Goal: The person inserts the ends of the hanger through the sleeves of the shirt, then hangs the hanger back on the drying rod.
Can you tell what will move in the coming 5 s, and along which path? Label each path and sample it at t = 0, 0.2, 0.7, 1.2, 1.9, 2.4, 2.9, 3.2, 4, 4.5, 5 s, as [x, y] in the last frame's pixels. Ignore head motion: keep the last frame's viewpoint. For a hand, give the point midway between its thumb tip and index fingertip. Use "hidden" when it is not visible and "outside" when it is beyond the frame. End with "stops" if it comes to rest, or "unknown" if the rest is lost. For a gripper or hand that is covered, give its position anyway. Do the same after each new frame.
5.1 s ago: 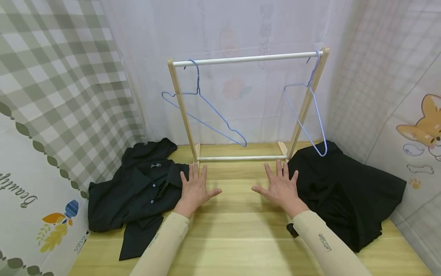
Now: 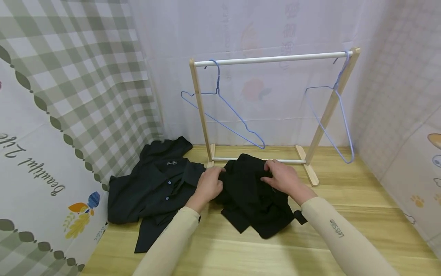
black collared shirt: [254, 193] [256, 196] [246, 191] [239, 188] [240, 188] [243, 186] [256, 183] [262, 186] [259, 200] stops
left hand: [227, 176] [251, 177] [238, 167] [222, 163] [227, 165] [230, 163] [241, 159] [240, 160] [238, 173] stops
right hand: [269, 176] [268, 182] [272, 181] [273, 178] [277, 171] [281, 158] [301, 146] [301, 151] [294, 174] [317, 169] [340, 151]

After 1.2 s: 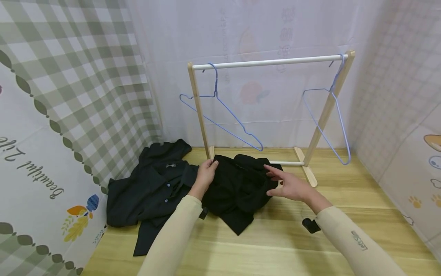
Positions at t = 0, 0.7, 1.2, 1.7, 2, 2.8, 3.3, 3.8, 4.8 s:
black collared shirt: [237, 190] [238, 190] [242, 188] [254, 185] [260, 188] [257, 202] stops
left hand: [221, 165] [226, 167] [228, 165] [239, 161] [239, 161] [237, 175] stops
right hand: [271, 179] [275, 173] [279, 160] [298, 148] [298, 153] [292, 176] [315, 170] [338, 152] [345, 104]

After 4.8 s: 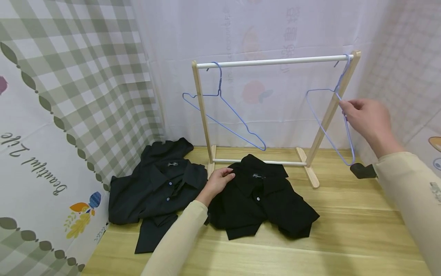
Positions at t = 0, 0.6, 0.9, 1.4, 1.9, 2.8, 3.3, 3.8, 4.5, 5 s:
light blue wire hanger: [333, 113] [332, 112] [330, 105] [320, 120] [311, 153] [301, 177] [287, 179] [276, 184] [262, 190] [264, 188]
left hand: [239, 174] [240, 174] [240, 173] [239, 173] [238, 173] [239, 172] [244, 175] [248, 178] [258, 176] [261, 176]
right hand: [348, 102] [343, 103] [343, 99] [335, 120] [333, 150] [329, 171] [308, 168] [294, 172] [278, 178] [267, 174]

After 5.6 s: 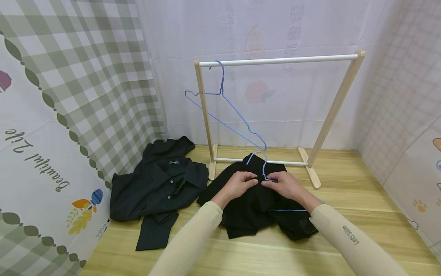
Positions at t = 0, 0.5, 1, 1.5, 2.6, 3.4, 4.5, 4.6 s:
black collared shirt: [256, 202] [258, 204] [258, 204] [263, 198] [273, 195] [271, 192] [269, 190] [269, 188]
light blue wire hanger: [267, 192] [269, 195] [271, 194] [283, 188] [305, 182] [308, 181] [311, 179] [312, 179]
left hand: [264, 181] [265, 183] [265, 182] [249, 180] [227, 181] [220, 162] [200, 152] [199, 146]
right hand: [272, 186] [274, 187] [277, 185] [288, 177] [312, 169] [315, 166] [319, 165] [319, 165]

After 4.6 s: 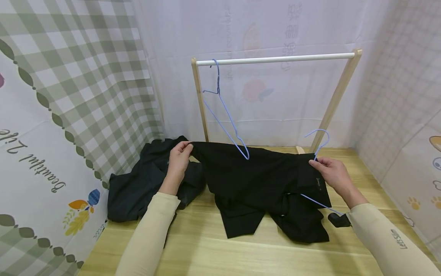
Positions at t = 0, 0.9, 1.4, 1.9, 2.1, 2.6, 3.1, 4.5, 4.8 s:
black collared shirt: [267, 187] [268, 190] [268, 190] [268, 190] [265, 190] [262, 189] [262, 190] [254, 191] [254, 192]
light blue wire hanger: [309, 178] [309, 180] [309, 180] [308, 181] [307, 181] [306, 181] [302, 182] [287, 182] [286, 182]
left hand: [196, 145] [194, 177] [191, 197] [198, 184] [193, 165] [179, 142] [183, 173] [150, 171] [192, 161]
right hand: [317, 164] [317, 165] [316, 166] [316, 167] [315, 167] [314, 167] [308, 168] [291, 171] [290, 172]

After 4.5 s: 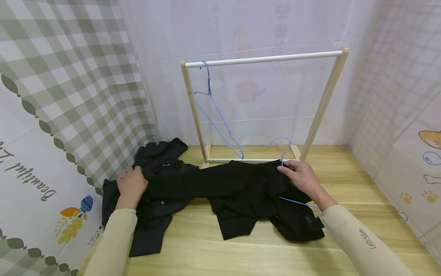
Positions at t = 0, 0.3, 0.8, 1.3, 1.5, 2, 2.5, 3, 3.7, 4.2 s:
light blue wire hanger: [280, 181] [280, 181] [275, 182] [274, 182] [275, 180] [271, 181] [262, 180] [255, 179] [244, 171] [244, 170]
left hand: [144, 174] [186, 163] [241, 159] [238, 168] [236, 169] [232, 175] [258, 168] [251, 169] [235, 163] [235, 165]
right hand: [285, 170] [283, 171] [278, 173] [277, 171] [278, 169] [274, 168] [265, 168] [267, 172] [298, 167] [285, 178]

